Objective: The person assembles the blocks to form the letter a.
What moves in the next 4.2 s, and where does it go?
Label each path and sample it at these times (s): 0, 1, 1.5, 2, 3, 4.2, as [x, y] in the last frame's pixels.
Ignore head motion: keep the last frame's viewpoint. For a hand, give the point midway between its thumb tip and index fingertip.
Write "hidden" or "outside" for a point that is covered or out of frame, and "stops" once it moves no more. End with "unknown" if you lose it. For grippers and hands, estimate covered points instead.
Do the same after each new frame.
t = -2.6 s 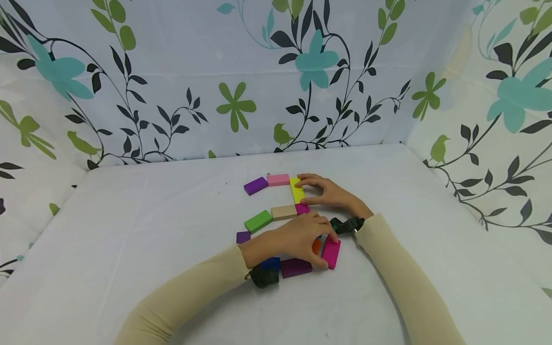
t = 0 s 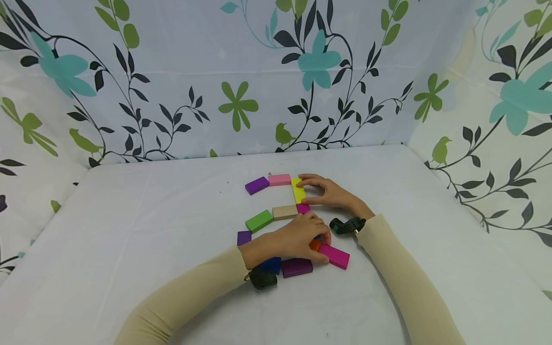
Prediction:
left hand: [323, 252] [305, 245] [306, 247] [297, 236] [284, 268] unknown

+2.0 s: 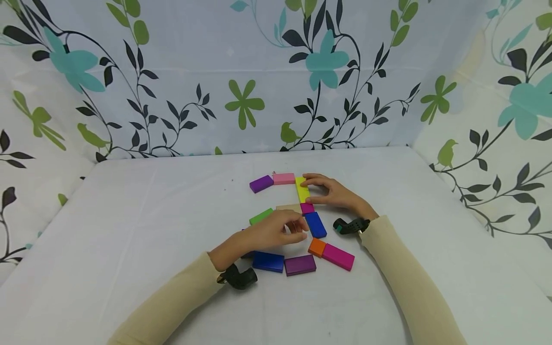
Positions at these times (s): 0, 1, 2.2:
left hand: [301, 235] [288, 266] unknown

